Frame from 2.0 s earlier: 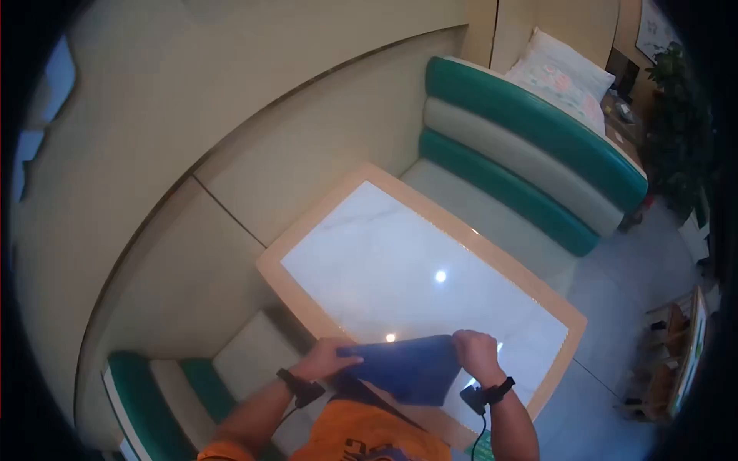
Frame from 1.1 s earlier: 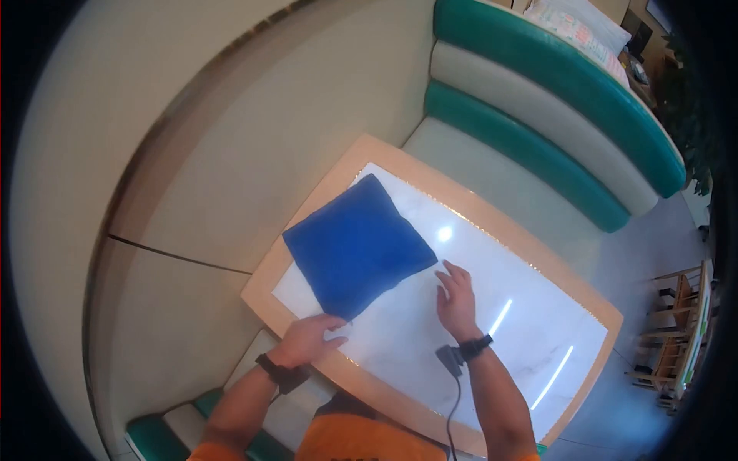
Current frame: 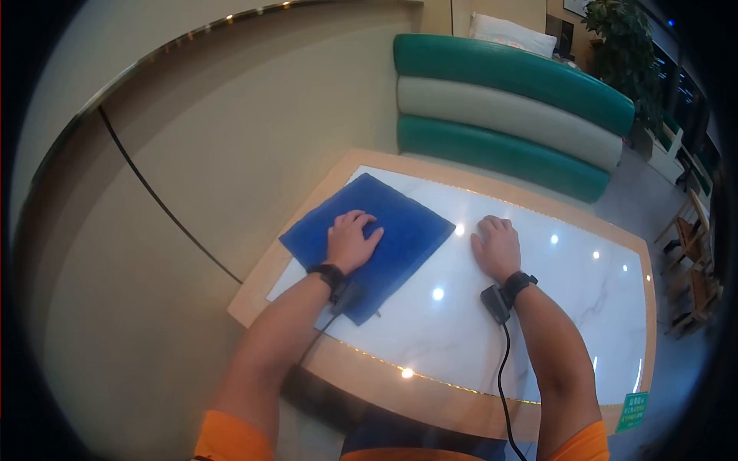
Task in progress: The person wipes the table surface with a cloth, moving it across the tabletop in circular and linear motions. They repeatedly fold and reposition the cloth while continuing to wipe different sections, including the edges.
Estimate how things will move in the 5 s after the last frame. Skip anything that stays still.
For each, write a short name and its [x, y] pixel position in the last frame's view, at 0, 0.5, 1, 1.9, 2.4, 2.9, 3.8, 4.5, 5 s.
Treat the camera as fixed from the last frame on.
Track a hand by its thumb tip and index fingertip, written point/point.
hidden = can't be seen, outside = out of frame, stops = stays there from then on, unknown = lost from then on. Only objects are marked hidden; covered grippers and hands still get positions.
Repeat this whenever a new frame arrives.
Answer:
blue cloth: [367, 244] [366, 242] [369, 242] [359, 207] [361, 181] [476, 215] [479, 249] [344, 223] [476, 311]
left hand: [382, 232]/[372, 217] [387, 250]/[379, 233] [374, 226]/[368, 197] [370, 198]/[365, 180] [383, 169]/[377, 154] [491, 214]/[483, 190] [504, 278]/[498, 248] [358, 235]/[352, 211] [468, 325]/[462, 279]
right hand: [477, 237]/[482, 225] [474, 237]/[478, 236] [475, 232]/[479, 229] [515, 233]/[517, 224] [506, 234]/[510, 224] [518, 227]/[519, 218] [516, 225]/[514, 218] [555, 252]/[562, 243] [559, 252]/[562, 245]

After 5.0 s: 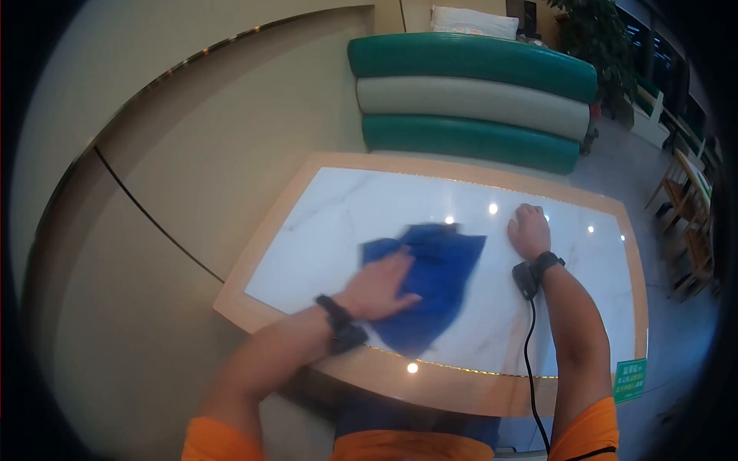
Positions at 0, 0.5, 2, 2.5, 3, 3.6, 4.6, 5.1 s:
blue cloth: [420, 284] [281, 252] [401, 351] [242, 299] [350, 359] [255, 295] [296, 251] [396, 252]
left hand: [416, 298]/[408, 256] [291, 267]/[278, 241] [434, 391]/[433, 351] [230, 306]/[223, 284] [373, 395]/[366, 374] [257, 289]/[245, 268] [298, 250]/[284, 227] [426, 267]/[418, 238]
right hand: [514, 222]/[518, 215] [514, 222]/[520, 216] [452, 284]/[447, 268] [452, 296]/[448, 279] [453, 295]/[450, 279] [483, 264]/[485, 250] stops

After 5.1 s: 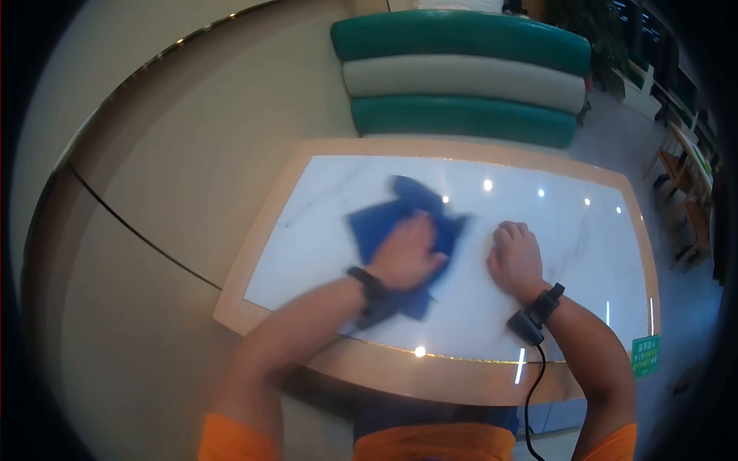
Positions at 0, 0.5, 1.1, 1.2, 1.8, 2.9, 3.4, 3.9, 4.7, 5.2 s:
blue cloth: [406, 242] [309, 209] [433, 216] [455, 220] [309, 174] [321, 160] [444, 167] [451, 255] [428, 197] [427, 163]
left hand: [440, 256]/[428, 225] [314, 205]/[296, 192] [463, 232]/[458, 200] [476, 236]/[472, 203] [323, 170]/[309, 158] [327, 150]/[309, 142] [464, 171]/[456, 147] [463, 304]/[476, 255] [444, 196]/[425, 169] [434, 164]/[422, 145]
right hand: [498, 252]/[499, 237] [494, 215]/[495, 203] [493, 209]/[495, 193] [497, 212]/[499, 197] [495, 214]/[495, 196] [496, 218]/[495, 199] [497, 219]/[498, 203] [504, 206]/[503, 197] stops

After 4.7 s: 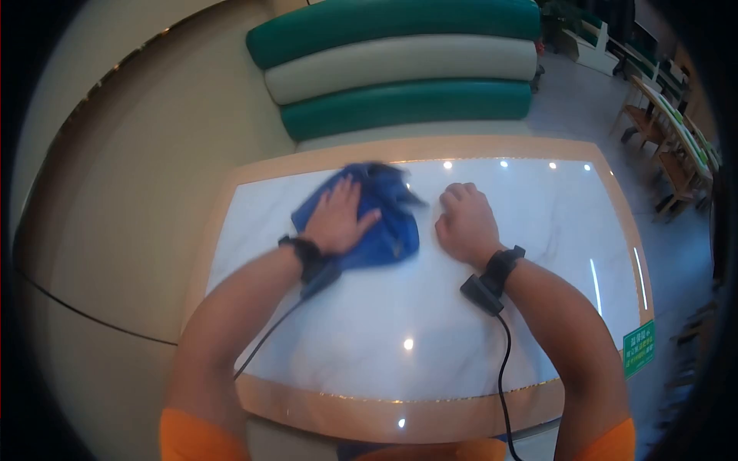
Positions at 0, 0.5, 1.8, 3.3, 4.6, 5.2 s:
blue cloth: [360, 217] [357, 174] [319, 193] [272, 284] [217, 364] [236, 281]
left hand: [377, 213]/[353, 183] [364, 174]/[349, 153] [316, 175]/[305, 160] [269, 269]/[259, 244] [208, 405]/[208, 396] [236, 258]/[235, 236]
right hand: [446, 217]/[447, 207] [449, 218]/[448, 205] [446, 217]/[444, 203] [452, 220]/[448, 205] [437, 233]/[426, 217] [435, 233]/[424, 217]

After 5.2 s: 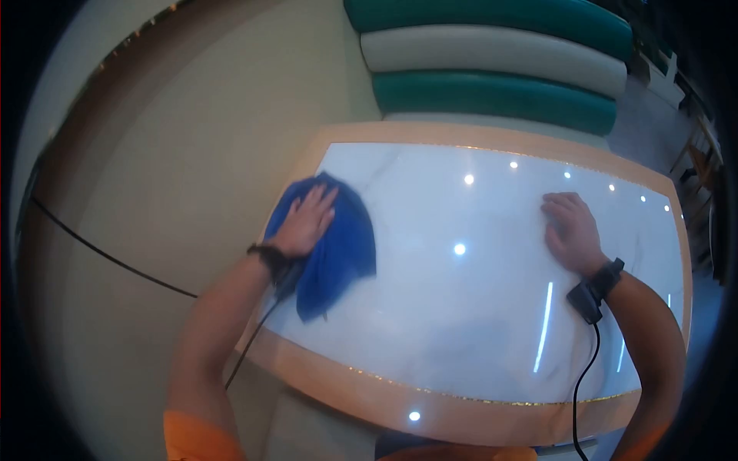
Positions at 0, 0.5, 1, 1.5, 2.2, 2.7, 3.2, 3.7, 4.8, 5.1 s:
blue cloth: [325, 240] [345, 141] [285, 258] [263, 330] [342, 147] [336, 191] [295, 361] [347, 250] [360, 370] [371, 357]
left hand: [331, 214]/[333, 190] [347, 123]/[334, 113] [264, 279]/[275, 245] [264, 350]/[250, 312] [341, 132]/[345, 120] [335, 207]/[333, 172] [298, 398]/[303, 367] [362, 216]/[374, 186] [360, 398]/[400, 366] [358, 357]/[401, 322]
right hand: [555, 228]/[549, 210] [554, 214]/[544, 195] [569, 230]/[565, 213] [588, 213]/[586, 199] [559, 225]/[556, 205] [565, 229]/[564, 213] [565, 227]/[565, 213] [567, 231]/[564, 215] [565, 216]/[566, 207] [565, 218]/[566, 210]

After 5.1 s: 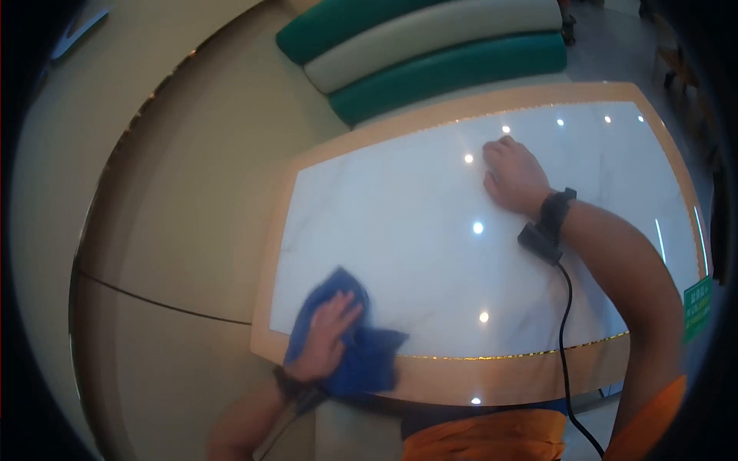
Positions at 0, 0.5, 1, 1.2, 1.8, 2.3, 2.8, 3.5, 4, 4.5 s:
blue cloth: [344, 340] [367, 182] [370, 212] [374, 300] [387, 315] [411, 149] [441, 325] [453, 248] [457, 136] [478, 254]
left hand: [336, 342]/[360, 306] [361, 149]/[358, 137] [387, 213]/[383, 199] [412, 328]/[406, 280] [390, 338]/[425, 314] [414, 131]/[411, 119] [459, 366]/[448, 348] [459, 242]/[486, 212] [458, 116]/[457, 98] [513, 283]/[499, 255]
right hand: [492, 172]/[492, 164] [491, 178]/[486, 163] [491, 175]/[485, 158] [490, 174]/[487, 160] [492, 175]/[491, 169] [490, 180]/[485, 166] [489, 172]/[489, 163] [518, 191]/[516, 179] [520, 184]/[511, 164] [519, 157]/[521, 131]

